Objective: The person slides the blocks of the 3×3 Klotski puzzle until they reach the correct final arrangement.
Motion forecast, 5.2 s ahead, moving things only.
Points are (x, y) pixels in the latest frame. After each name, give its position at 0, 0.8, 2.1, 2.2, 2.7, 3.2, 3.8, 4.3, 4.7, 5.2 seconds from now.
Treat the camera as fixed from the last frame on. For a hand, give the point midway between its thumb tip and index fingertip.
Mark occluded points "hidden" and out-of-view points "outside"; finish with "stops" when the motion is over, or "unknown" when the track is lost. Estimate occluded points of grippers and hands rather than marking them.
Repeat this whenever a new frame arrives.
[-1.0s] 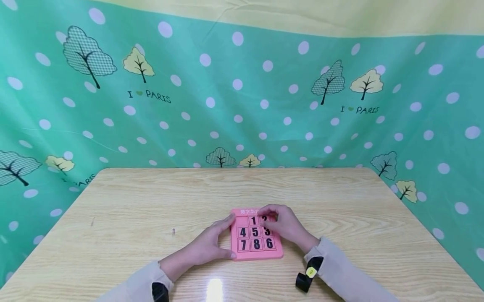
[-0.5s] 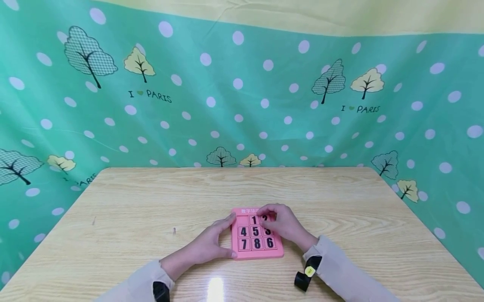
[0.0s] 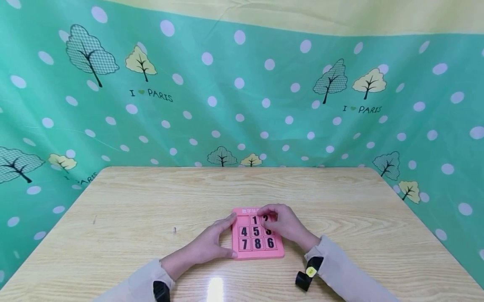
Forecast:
pink number 1 tile: (255, 221) (251, 221) (244, 221) stops
pink number 2 tile: (265, 220) (265, 220) (265, 220) (265, 220) (265, 220) (267, 219) (262, 220) (256, 220) stops
right hand: (257, 221) (252, 220) (246, 220) (249, 219) (267, 218) (271, 220) (265, 219) (259, 220) (257, 220) (265, 228)

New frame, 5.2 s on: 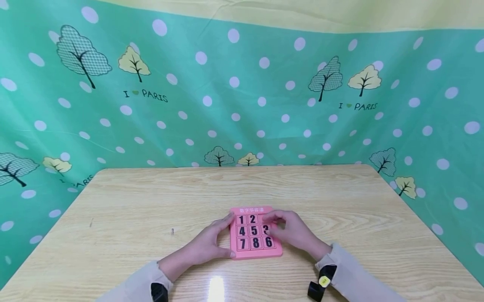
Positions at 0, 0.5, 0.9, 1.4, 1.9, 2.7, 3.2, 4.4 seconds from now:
pink number 3 tile: (266, 230) (266, 230) (267, 229) (266, 229) (265, 223) (264, 219) stops
pink number 6 tile: (268, 242) (268, 242) (268, 242) (268, 242) (268, 242) (268, 242) (268, 242) (267, 231)
right hand: (262, 227) (264, 230) (264, 230) (264, 229) (262, 224) (263, 223) (267, 240) (264, 233)

